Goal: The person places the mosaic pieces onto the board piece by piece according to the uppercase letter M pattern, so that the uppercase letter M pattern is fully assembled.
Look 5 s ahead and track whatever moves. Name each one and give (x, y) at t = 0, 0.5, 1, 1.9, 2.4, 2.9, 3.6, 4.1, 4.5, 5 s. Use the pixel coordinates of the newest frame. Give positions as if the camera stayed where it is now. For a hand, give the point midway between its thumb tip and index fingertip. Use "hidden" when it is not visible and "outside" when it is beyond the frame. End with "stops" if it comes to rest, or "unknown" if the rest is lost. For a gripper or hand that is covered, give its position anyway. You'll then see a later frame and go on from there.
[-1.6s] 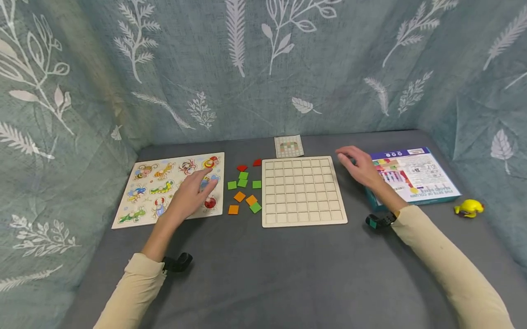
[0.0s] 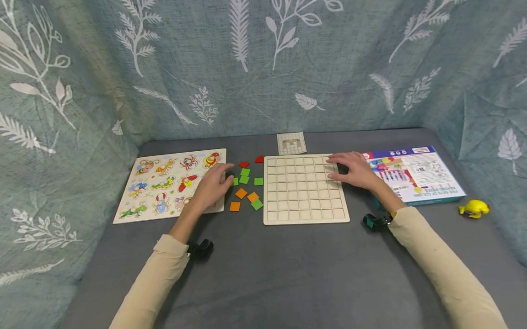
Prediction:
red quarter-circle mosaic tile: (244, 164) (244, 164) (244, 164) (245, 165) (241, 163) (241, 162) (240, 163) (241, 164) (252, 168) (269, 176)
left hand: (225, 171) (236, 162) (236, 162) (237, 166) (234, 164) (234, 164) (233, 165) (234, 166) (247, 169) (263, 178)

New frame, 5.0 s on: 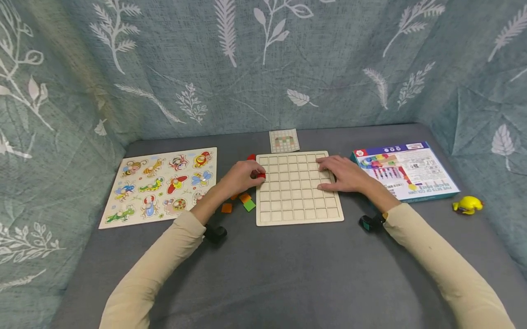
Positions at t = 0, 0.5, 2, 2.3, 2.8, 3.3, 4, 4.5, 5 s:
red quarter-circle mosaic tile: (261, 175) (270, 175) stops
left hand: (255, 177) (264, 177) (267, 179) (267, 180) (267, 180) (267, 180) (258, 168) (241, 163) (241, 161)

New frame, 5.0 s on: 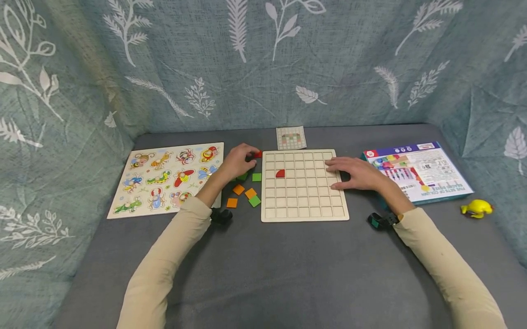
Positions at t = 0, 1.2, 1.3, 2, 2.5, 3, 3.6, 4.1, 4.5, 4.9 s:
left hand: (248, 157) (250, 156) (249, 156) (245, 158) (233, 165) (230, 169) (232, 169) (235, 167) (239, 167) (242, 167)

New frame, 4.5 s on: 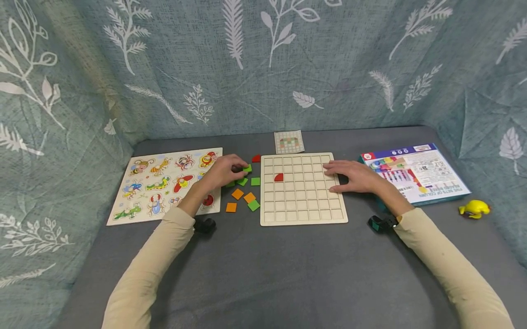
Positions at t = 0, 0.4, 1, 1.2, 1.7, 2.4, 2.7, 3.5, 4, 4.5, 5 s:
green square mosaic tile: (247, 169) (251, 170) (256, 170) (258, 170) (261, 171) (278, 174) (280, 176) (284, 178) (288, 178) stops
left hand: (238, 171) (241, 172) (247, 172) (249, 172) (252, 174) (267, 176) (269, 178) (274, 179) (279, 179) stops

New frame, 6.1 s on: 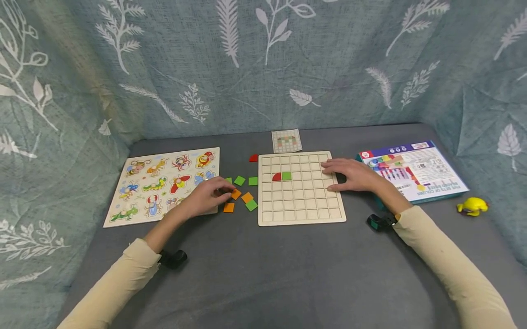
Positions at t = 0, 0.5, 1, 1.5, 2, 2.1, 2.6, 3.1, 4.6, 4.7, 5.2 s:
orange square mosaic tile: (229, 207) (229, 207) (229, 208) (229, 209) (229, 208) (229, 207) (229, 209) (230, 210) (235, 205) (236, 205) (242, 202)
left hand: (224, 192) (222, 205) (220, 210) (221, 209) (221, 209) (222, 209) (223, 210) (223, 210) (228, 206) (228, 206) (234, 203)

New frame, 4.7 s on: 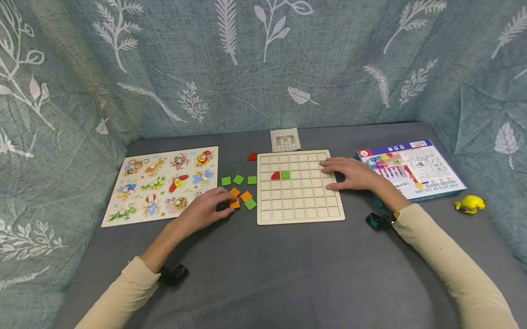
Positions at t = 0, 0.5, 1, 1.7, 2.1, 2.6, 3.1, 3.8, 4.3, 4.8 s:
orange square mosaic tile: (235, 204) (241, 201) (246, 198) (251, 193) (256, 191) (265, 188) (272, 184) (290, 176) (296, 174) (297, 175)
left hand: (227, 205) (233, 202) (237, 199) (242, 194) (248, 192) (256, 188) (263, 185) (282, 178) (287, 175) (286, 177)

